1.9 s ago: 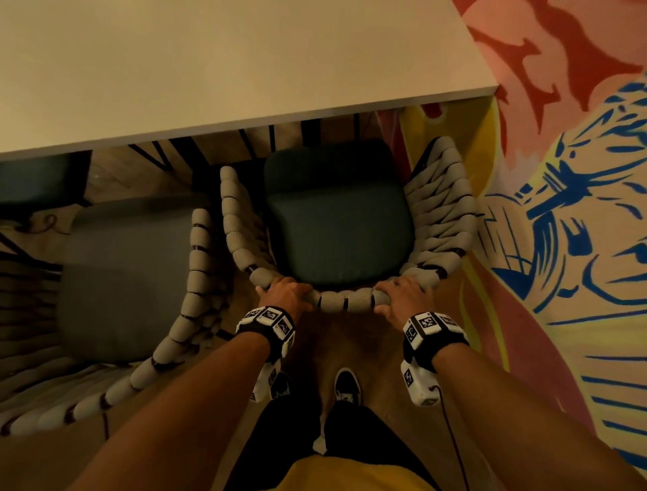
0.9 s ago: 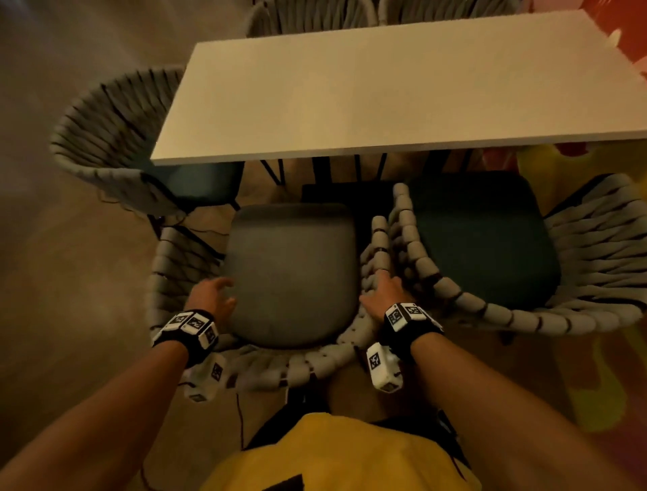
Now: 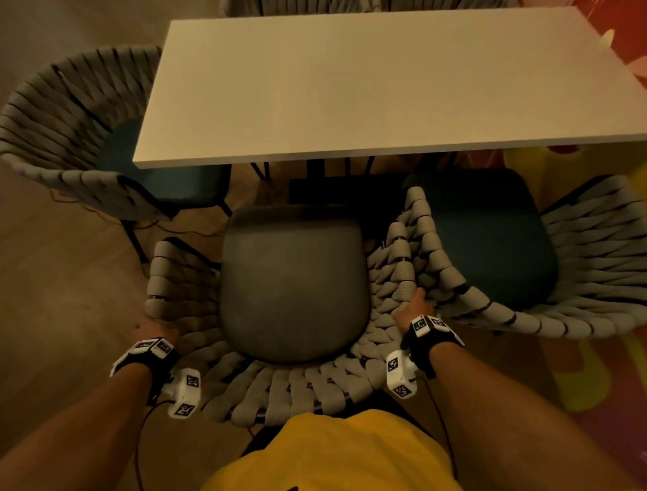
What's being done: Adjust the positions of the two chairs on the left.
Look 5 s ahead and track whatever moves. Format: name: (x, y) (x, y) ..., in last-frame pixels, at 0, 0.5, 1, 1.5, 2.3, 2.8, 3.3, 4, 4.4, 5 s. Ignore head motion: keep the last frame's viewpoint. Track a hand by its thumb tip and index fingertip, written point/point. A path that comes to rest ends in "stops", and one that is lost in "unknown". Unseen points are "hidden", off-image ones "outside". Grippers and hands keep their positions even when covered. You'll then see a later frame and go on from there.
woven chair with gray seat: (288, 304) (288, 303) (286, 287) (290, 288) (301, 283) (298, 272) (297, 266) (320, 273) stops
left hand: (180, 329)/(162, 320) (186, 337)/(152, 321) (168, 318)/(157, 310) (180, 339)/(166, 331) (198, 329)/(175, 316) (216, 329)/(202, 329) (298, 316)/(277, 291) (380, 342)/(372, 322) (382, 345)/(376, 324) (385, 343)/(377, 323)
right hand: (398, 316)/(417, 294) (401, 314)/(419, 302) (401, 279)/(409, 280) (401, 280)/(411, 271) (413, 285)/(423, 275) (388, 299)/(413, 280) (437, 289)/(449, 275) (515, 316)/(504, 295) stops

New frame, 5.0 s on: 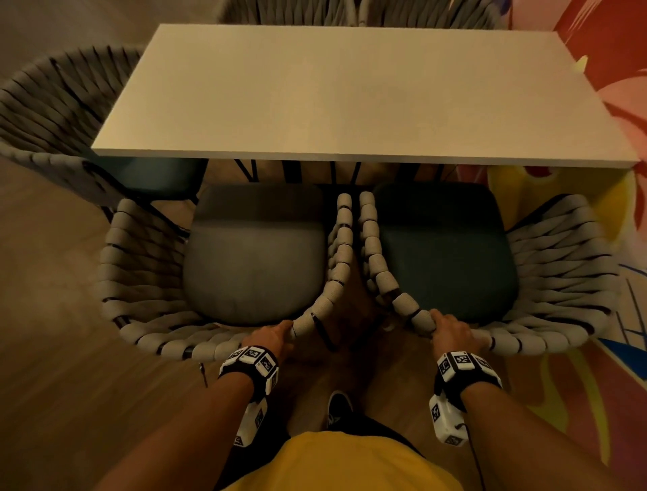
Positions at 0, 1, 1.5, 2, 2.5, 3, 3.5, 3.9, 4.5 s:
woven chair with dark green seat: (467, 265) (466, 268) (464, 269) (466, 267) (463, 269) (464, 268) (464, 269) (460, 269) (428, 238)
woven chair with gray seat: (241, 268) (241, 267) (239, 267) (238, 268) (239, 269) (239, 269) (240, 270) (242, 269) (226, 273)
left hand: (293, 343)/(293, 323) (291, 344)/(293, 323) (291, 344)/(293, 326) (291, 344)/(293, 327) (292, 345)/(294, 323) (291, 343)/(293, 321) (292, 344)/(290, 322) (265, 355)/(265, 332) (53, 396)/(68, 388)
right hand: (437, 334)/(433, 309) (436, 337)/(432, 313) (438, 340)/(432, 314) (438, 334)/(433, 312) (437, 334)/(429, 315) (436, 333)/(431, 311) (432, 340)/(429, 314) (405, 333)/(412, 314) (185, 313)/(198, 301)

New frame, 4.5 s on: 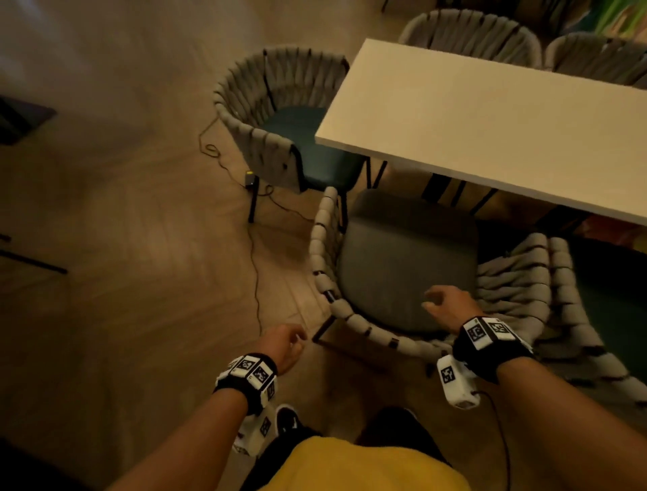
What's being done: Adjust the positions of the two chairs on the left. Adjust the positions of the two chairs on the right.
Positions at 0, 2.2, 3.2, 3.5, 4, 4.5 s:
woven chair with blue seat: (293, 127) (293, 127) (285, 113) (288, 109) (289, 108) (287, 103)
left hand: (301, 343)/(307, 339) (200, 54)/(197, 56) (270, 61)/(277, 67) stops
right hand: (422, 306)/(424, 298) (220, 137)/(221, 147) (229, 102)/(225, 123) (231, 106)/(229, 125) (233, 106)/(232, 124) (232, 100)/(230, 112)

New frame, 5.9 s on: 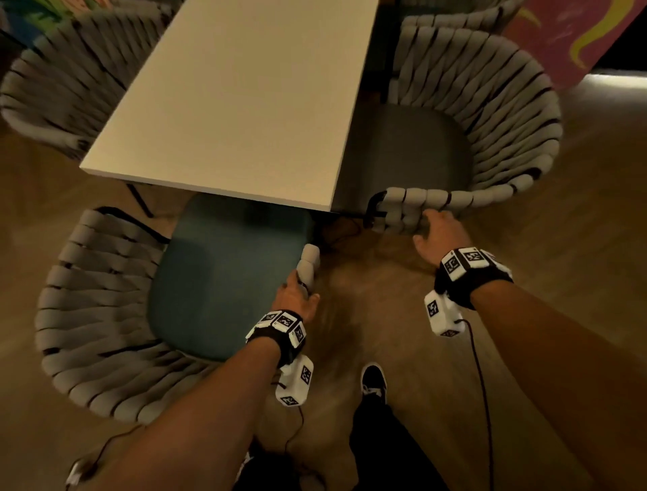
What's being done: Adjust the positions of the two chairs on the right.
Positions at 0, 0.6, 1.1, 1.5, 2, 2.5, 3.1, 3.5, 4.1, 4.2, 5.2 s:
woven chair with blue seat: (197, 294) (207, 292) (202, 293) (203, 295) (199, 293) (197, 300) (181, 312) (168, 319) (170, 314) (171, 314) (189, 308)
left hand: (318, 295)/(296, 271) (305, 293)/(290, 270) (305, 293)/(288, 272) (307, 295)/(290, 273) (308, 297)/(289, 277) (181, 387)/(171, 377) (86, 380)/(90, 382) (57, 407)/(61, 401) (54, 395)/(53, 388) (48, 397)/(51, 391) (72, 391)/(74, 391)
right hand: (416, 236)/(426, 214) (429, 220)/(426, 201) (428, 227)/(426, 197) (429, 226)/(426, 197) (426, 227)/(426, 199) (290, 327)/(310, 313) (225, 394)/(269, 372) (220, 405)/(249, 386) (208, 407)/(244, 392) stops

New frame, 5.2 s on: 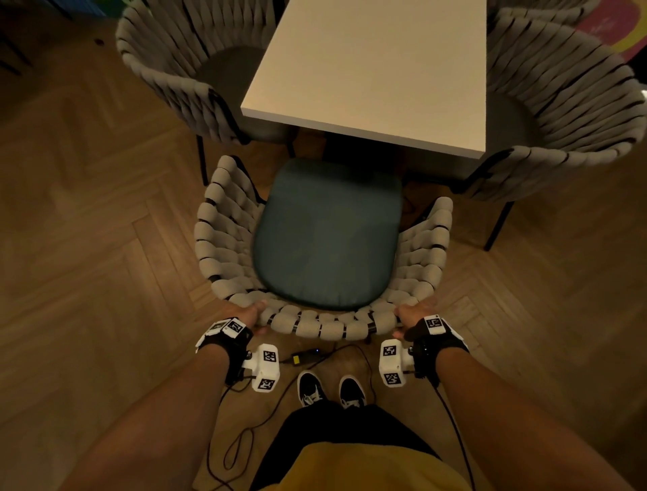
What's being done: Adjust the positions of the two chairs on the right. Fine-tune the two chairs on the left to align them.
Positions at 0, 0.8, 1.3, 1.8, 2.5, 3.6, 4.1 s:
woven chair with blue seat: (325, 248) (299, 231) stops
woven chair with gray seat: (202, 63) (202, 63) (202, 63) (202, 63) (202, 63) (201, 48) (202, 48)

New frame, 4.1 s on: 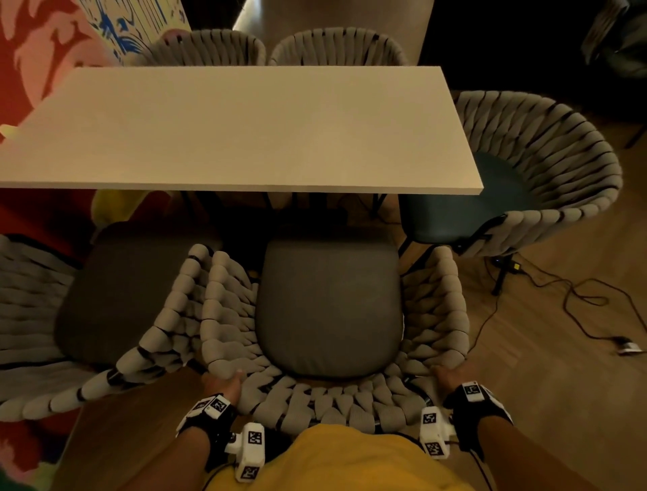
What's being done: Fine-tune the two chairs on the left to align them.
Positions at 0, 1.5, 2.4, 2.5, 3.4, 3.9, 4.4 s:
woven chair with gray seat: (332, 326) (336, 315) (331, 313) (331, 313) (330, 312) (330, 310) (337, 305)
left hand: (242, 373)/(209, 378) (248, 351)/(223, 341) (248, 359)/(231, 362) (247, 357)/(232, 362) (255, 369)/(241, 366) (252, 371)/(240, 367) (170, 431)/(169, 424)
right hand: (431, 366)/(447, 368) (435, 348)/(447, 340) (413, 356)/(423, 355) (413, 355)/(423, 356) (416, 359)/(420, 354) (415, 354)/(428, 354) (304, 369)/(314, 356)

